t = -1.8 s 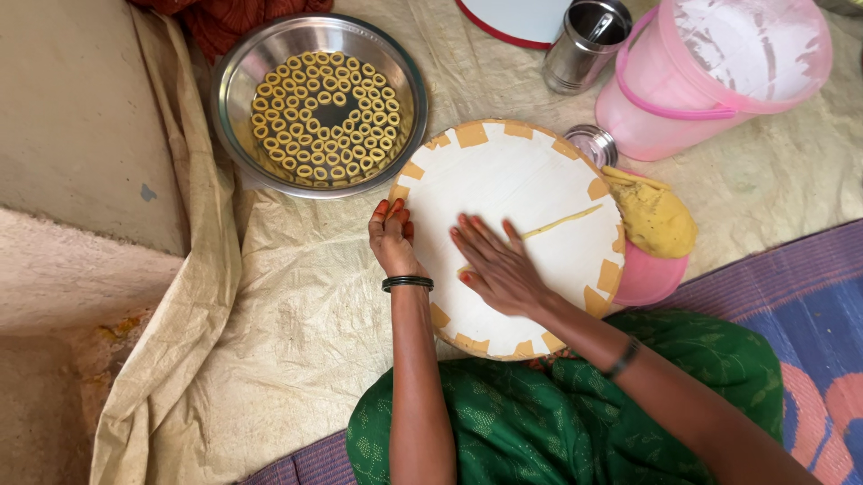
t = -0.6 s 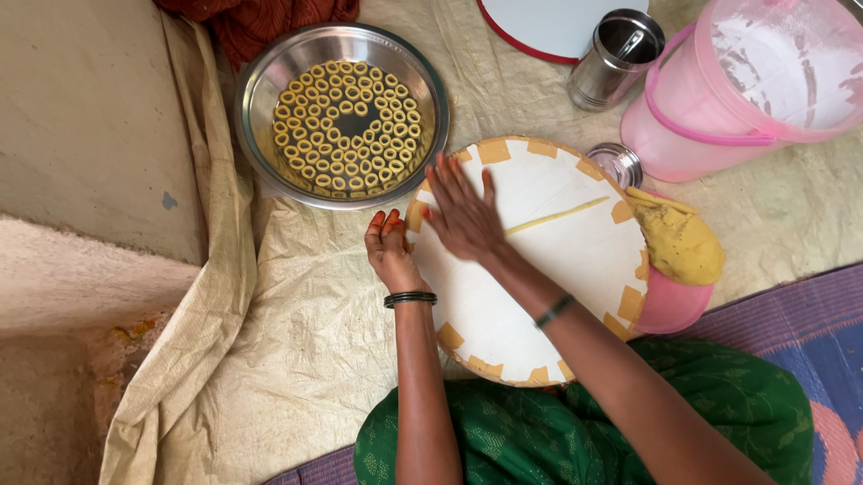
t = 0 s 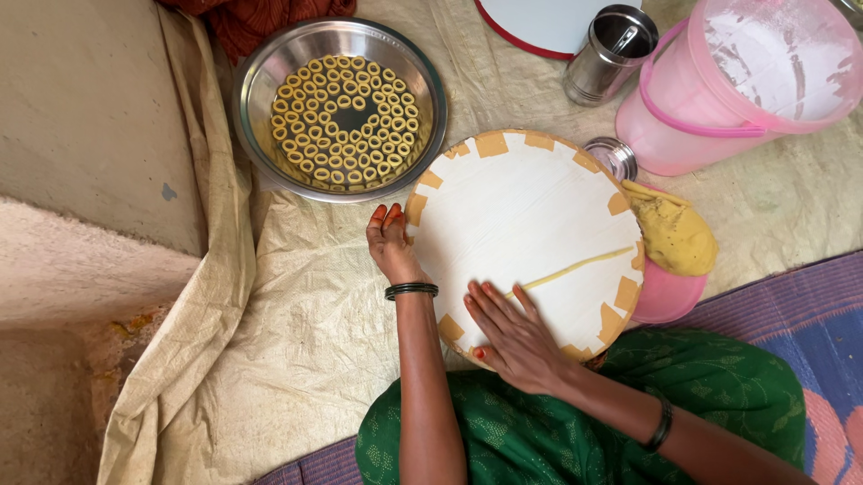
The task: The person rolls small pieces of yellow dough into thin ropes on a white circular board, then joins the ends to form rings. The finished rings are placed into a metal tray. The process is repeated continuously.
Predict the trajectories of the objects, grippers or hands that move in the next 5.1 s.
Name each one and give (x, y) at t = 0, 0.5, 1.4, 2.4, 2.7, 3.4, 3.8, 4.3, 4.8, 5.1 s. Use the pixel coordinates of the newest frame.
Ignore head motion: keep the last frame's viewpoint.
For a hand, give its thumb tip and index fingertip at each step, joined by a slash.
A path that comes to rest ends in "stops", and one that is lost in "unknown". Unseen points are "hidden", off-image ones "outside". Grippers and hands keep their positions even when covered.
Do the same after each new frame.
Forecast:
thin yellow dough rope: (547, 279) (519, 218) (529, 233) (530, 246) (520, 216) (539, 273) (508, 223) (530, 237) (520, 226) (528, 253)
right hand: (472, 344)/(467, 292) (413, 195)/(416, 153) (443, 235)/(448, 190) (446, 276)/(449, 227) (433, 187)/(437, 147) (523, 290)/(522, 243) (467, 179)/(473, 141) (460, 260)/(457, 214) (444, 236)/(441, 191) (458, 298)/(453, 248)

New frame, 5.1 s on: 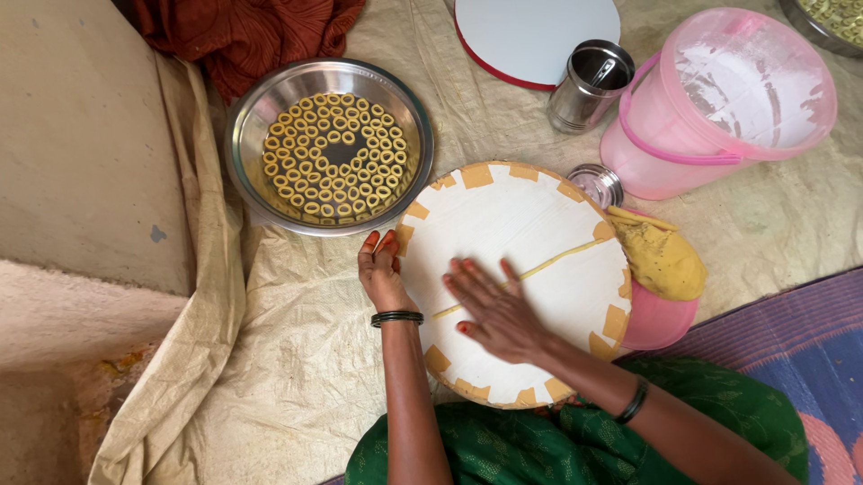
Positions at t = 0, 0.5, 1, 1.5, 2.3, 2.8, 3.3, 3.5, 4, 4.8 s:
thin yellow dough rope: (519, 278) (504, 248) (512, 284) (498, 249) (504, 270) (518, 298) (499, 254) (499, 264) (507, 276) (518, 292)
right hand: (452, 324)/(445, 275) (411, 249)/(413, 205) (514, 274)/(510, 232) (491, 192)/(493, 157) (487, 230)/(485, 192) (509, 293)/(502, 250) (482, 195)/(486, 161) (482, 223)/(480, 187) (480, 257)/(477, 217) (483, 290)/(480, 248)

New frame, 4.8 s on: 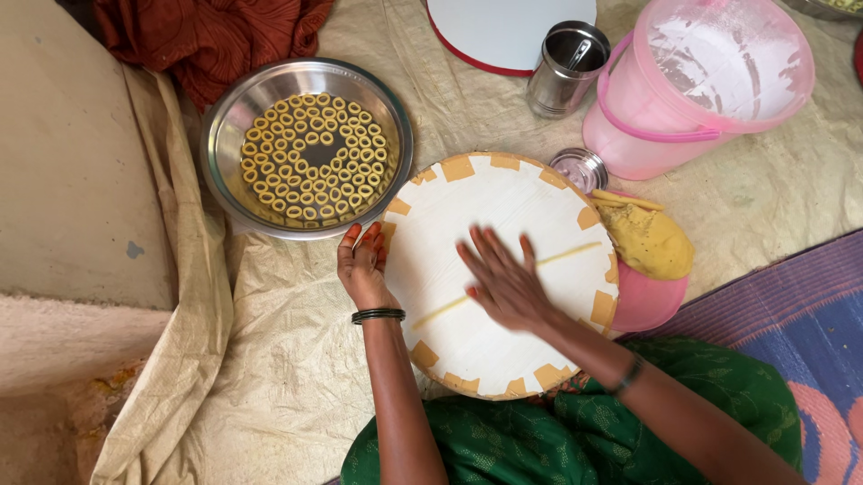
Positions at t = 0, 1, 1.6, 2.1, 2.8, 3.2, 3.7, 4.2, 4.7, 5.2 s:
thin yellow dough rope: (502, 283) (491, 270) (492, 272) (485, 250) (493, 286) (479, 246) (489, 264) (480, 242) (488, 277) (478, 244)
left hand: (365, 241)/(358, 225) (354, 244)/(349, 226) (350, 246)/(344, 228) (349, 247)/(342, 228) (343, 245)/(339, 228) (341, 249)/(334, 231) (340, 248)/(334, 231) (343, 248)/(337, 231) stops
right hand: (466, 284)/(461, 242) (439, 281)/(438, 234) (426, 311)/(418, 262) (402, 253)/(407, 209) (415, 359)/(404, 306) (370, 278)/(366, 227) (445, 270)/(441, 229) (425, 218)/(422, 182) (475, 274)/(467, 228) (450, 202)/(447, 165)

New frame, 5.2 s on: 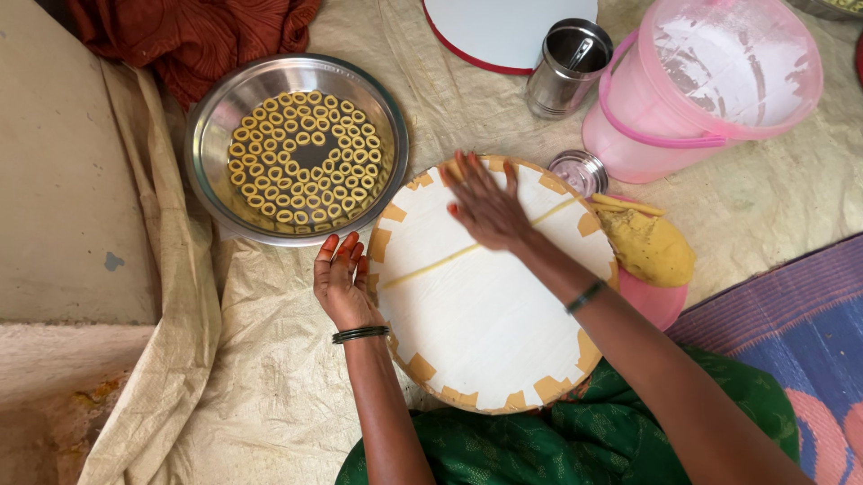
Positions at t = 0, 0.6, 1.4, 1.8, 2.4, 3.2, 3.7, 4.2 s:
thin yellow dough rope: (476, 248) (498, 284) (478, 278) (479, 247) (494, 287) (491, 281) (481, 266) (482, 266)
left hand: (342, 251)/(334, 235) (342, 251)/(336, 234) (334, 252)/(330, 236) stops
right hand: (447, 204)/(444, 165) (477, 312)/(467, 264) (454, 287)/(444, 242) (401, 229)/(400, 187) (432, 327)/(421, 280) (408, 321)/(396, 274) (378, 271)/(372, 230) (416, 305)/(411, 298)

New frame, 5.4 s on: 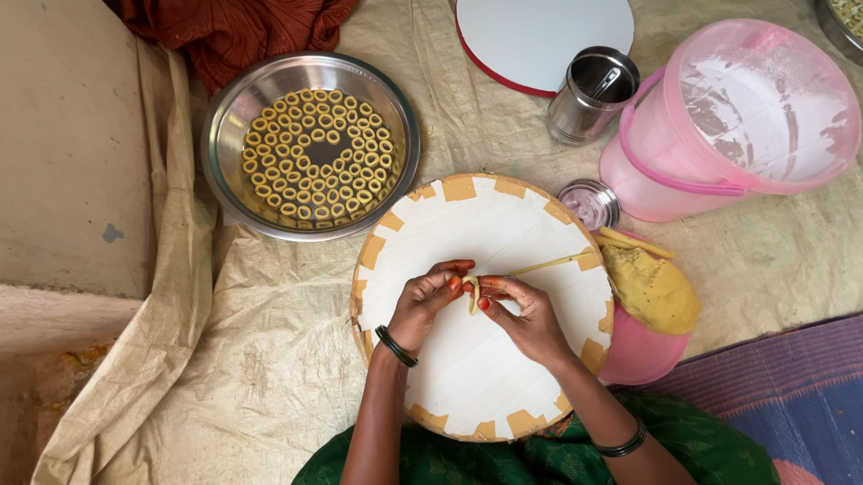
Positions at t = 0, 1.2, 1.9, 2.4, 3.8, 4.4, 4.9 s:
small yellow dough ring: hidden hidden (433, 262) (431, 265) (402, 249) stops
left hand: (457, 283)/(472, 283) (466, 301)/(476, 285) (434, 271)/(441, 272) (423, 275)/(432, 273) (434, 274)/(445, 260) (469, 292)/(475, 275) (478, 307)/(484, 300)
right hand: (482, 304)/(479, 283) (477, 307)/(477, 299) (485, 299)/(483, 295) (485, 300)/(484, 294) (487, 296)/(485, 274) (483, 298)/(483, 286) (494, 290)/(492, 272)

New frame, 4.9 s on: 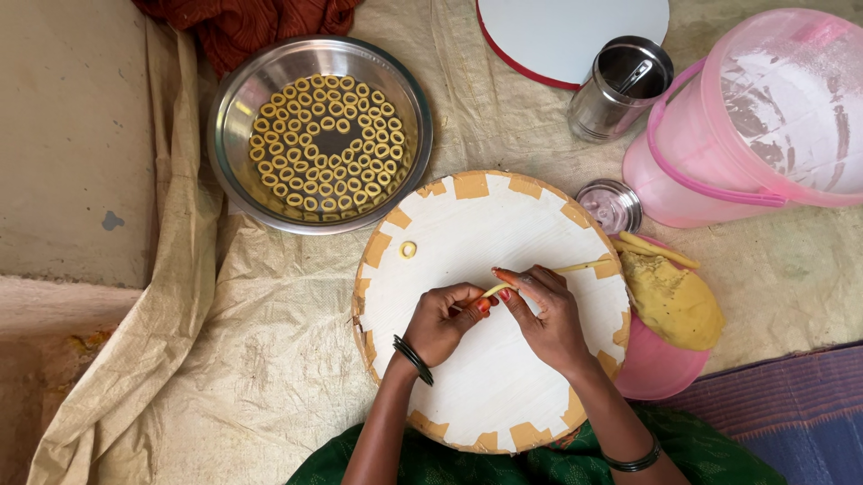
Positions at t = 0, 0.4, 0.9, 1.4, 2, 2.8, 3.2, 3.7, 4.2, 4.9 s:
small yellow dough ring: hidden hidden hidden hidden (462, 273) (457, 277) (455, 274) (391, 260) stops
left hand: (485, 311)/(491, 303) (468, 290)/(485, 288) (477, 292)/(488, 272) (477, 303)/(485, 289) (450, 278)/(464, 270) (460, 292)/(460, 281) (448, 273)/(458, 277) (393, 271)/(388, 263) (392, 276)/(385, 266) (479, 297)/(485, 283)
right hand: (502, 294)/(500, 274) (491, 298)/(493, 278) (483, 305)/(485, 296) (485, 310)/(492, 303) (500, 295)/(500, 290) (494, 296)/(494, 294) (495, 296)/(495, 292) (495, 296)/(495, 292) (496, 295)/(493, 288) (492, 303)/(495, 278)

